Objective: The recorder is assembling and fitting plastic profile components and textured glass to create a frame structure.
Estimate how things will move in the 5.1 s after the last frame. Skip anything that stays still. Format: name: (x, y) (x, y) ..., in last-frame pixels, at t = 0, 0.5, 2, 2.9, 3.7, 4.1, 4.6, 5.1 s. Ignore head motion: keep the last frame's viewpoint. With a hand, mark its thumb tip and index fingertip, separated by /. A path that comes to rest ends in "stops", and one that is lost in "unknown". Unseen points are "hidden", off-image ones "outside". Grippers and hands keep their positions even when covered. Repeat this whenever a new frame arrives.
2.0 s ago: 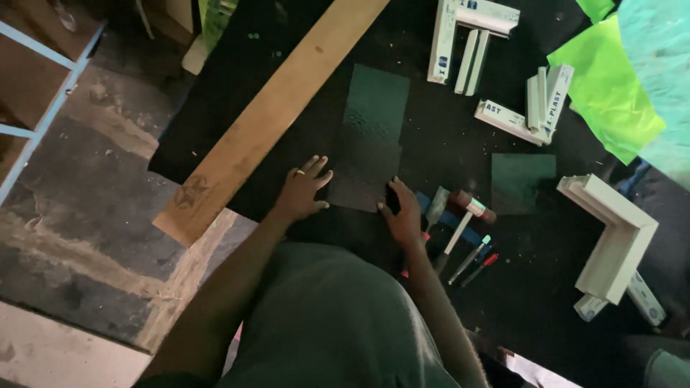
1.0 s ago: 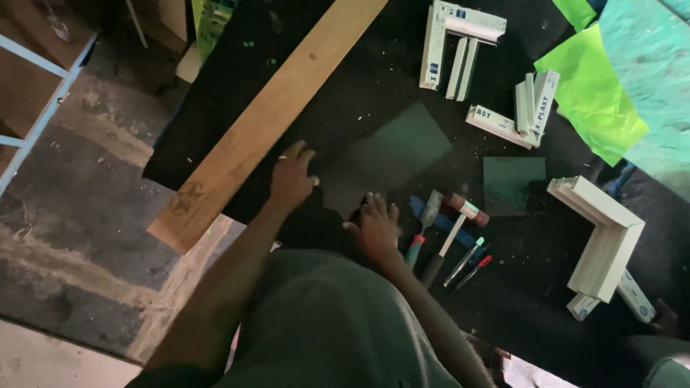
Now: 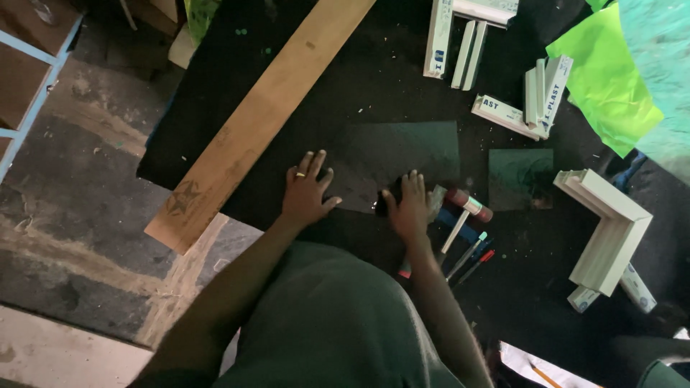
long textured glass pane: (390, 167) (390, 149) (369, 140) stops
left hand: (340, 199)/(328, 168) (333, 196)/(324, 172) (325, 203)/(325, 183) (325, 204)/(324, 182) (326, 203)/(326, 182) (325, 203)/(325, 181) (327, 211)/(326, 181) (327, 208)/(323, 180)
right hand: (385, 194)/(406, 174) (382, 199)/(414, 175) (371, 209)/(379, 190) (370, 210)/(378, 190) (370, 210)/(378, 190) (370, 209)/(378, 189) (366, 217)/(377, 187) (365, 214)/(378, 186)

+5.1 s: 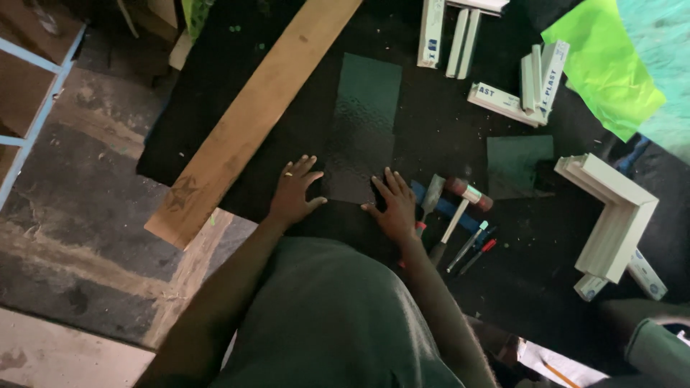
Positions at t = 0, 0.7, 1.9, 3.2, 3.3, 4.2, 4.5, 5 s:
red-capped pen: (477, 258) (492, 248) (407, 173) (459, 142) stops
left hand: (325, 201)/(320, 173) (331, 195)/(314, 162) (341, 160)/(312, 136) (345, 150)/(319, 125) (345, 150)/(319, 125) (346, 171)/(317, 146) (341, 176)/(311, 162) (319, 196)/(335, 171)
right hand: (362, 206)/(374, 177) (488, 241)/(502, 246) (396, 157)/(397, 156) (374, 185)/(395, 175) (369, 184)/(395, 170) (362, 186)/(389, 182) (357, 184)/(366, 191) (349, 180)/(357, 189)

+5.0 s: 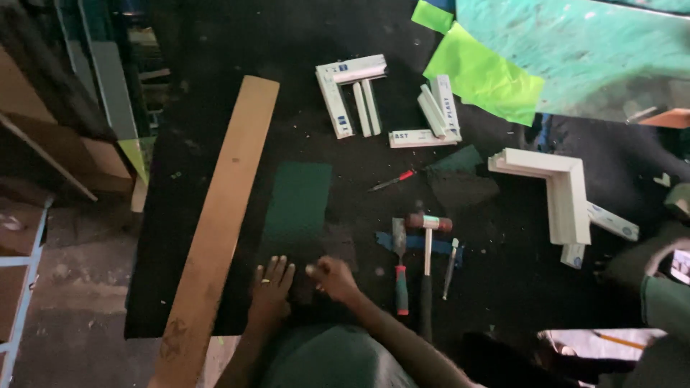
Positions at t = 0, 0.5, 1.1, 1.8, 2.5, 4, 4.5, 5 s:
long textured glass pane: (295, 224) (286, 223) (281, 226) (279, 221) (277, 218) hidden hidden hidden
small square glass pane: (326, 257) (314, 255) (315, 256) (320, 266) (322, 278) (410, 114) (411, 110) (414, 117)
left hand: (288, 293)/(293, 264) (276, 293)/(272, 267) (262, 296)/(262, 268) (259, 292)/(257, 264) (257, 291)/(256, 263) unknown
right hand: (308, 268)/(320, 270) (314, 265)/(343, 223) (322, 258)/(316, 207) (338, 271)/(331, 231) (329, 264)/(336, 255) (411, 134)/(414, 134) (412, 132)/(416, 130) (419, 150)/(418, 147)

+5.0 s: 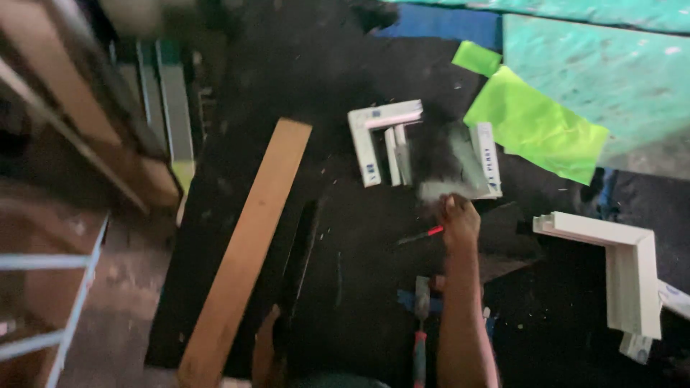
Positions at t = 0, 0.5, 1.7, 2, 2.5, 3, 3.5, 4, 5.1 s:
long textured glass pane: hidden (293, 256) (308, 277) (314, 279) (314, 272) (313, 266) (309, 264) (312, 259) (330, 252)
small square glass pane: (444, 164) (350, 277) (335, 299) (327, 306) (319, 313) (314, 308) (310, 305) (312, 304) (322, 288)
right hand: (449, 198)/(450, 193) (383, 249)/(378, 250) (330, 264)/(337, 260) (331, 266)/(338, 260) (321, 340)/(321, 289) (317, 340)/(317, 289) (311, 340)/(316, 287) (315, 334)/(317, 284) (366, 293)/(383, 276)

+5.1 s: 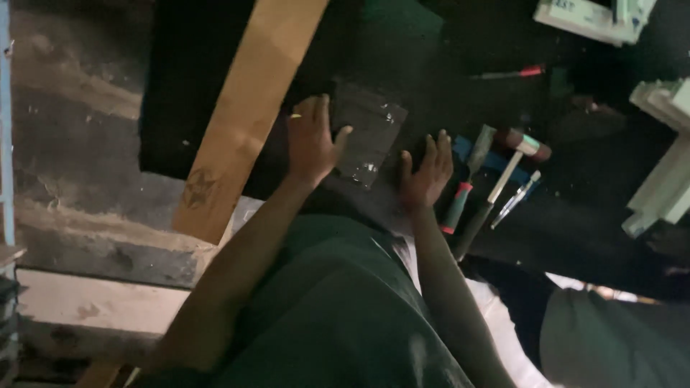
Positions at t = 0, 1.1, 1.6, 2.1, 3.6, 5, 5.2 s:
long textured glass pane: (386, 92) (374, 81) (368, 97) (371, 92) (371, 89) (376, 90) (368, 94)
small square glass pane: (363, 135) (354, 133) (349, 148) (348, 145) (347, 142) (362, 149) (352, 144)
left hand: (351, 128)/(326, 95) (340, 184)/(320, 157) (333, 190)/(311, 136) (330, 184)/(296, 146) (318, 177)/(294, 149) (354, 126)/(322, 88) (330, 185)/(306, 140)
right hand: (406, 152)/(431, 137) (346, 151)/(357, 109) (339, 188)/(371, 143) (349, 175)/(367, 119) (369, 183)/(388, 122) (361, 194)/(388, 163) (351, 195)/(375, 145)

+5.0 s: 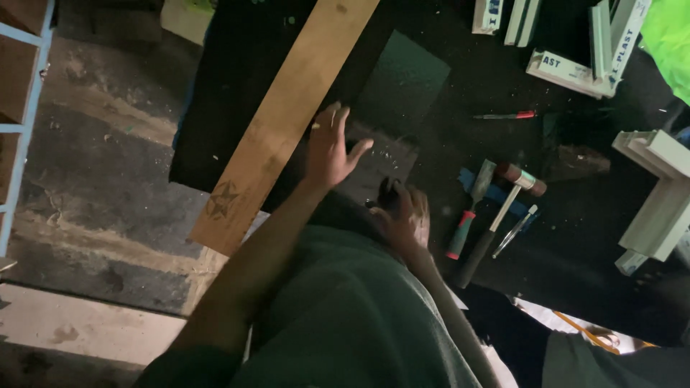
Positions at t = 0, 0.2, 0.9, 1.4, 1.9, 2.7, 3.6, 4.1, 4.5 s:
small square glass pane: (374, 167) (365, 162) (366, 166) (365, 161) (366, 161) (368, 163) (377, 167) (377, 157) (388, 159)
left hand: (369, 145)/(340, 109) (342, 200)/(322, 156) (324, 194)/(316, 175) (323, 192)/(315, 177) (322, 189)/(315, 175) (321, 187)/(315, 174) (325, 185)/(319, 169) (359, 174)/(331, 141) (382, 127)/(344, 106)
right hand: (371, 210)/(398, 182) (361, 210)/(387, 165) (353, 203)/(380, 171) (354, 206)/(378, 172) (353, 207)/(378, 172) (354, 205)/(380, 170) (368, 201)/(394, 173) (459, 220)/(466, 219) (461, 209)/(466, 208)

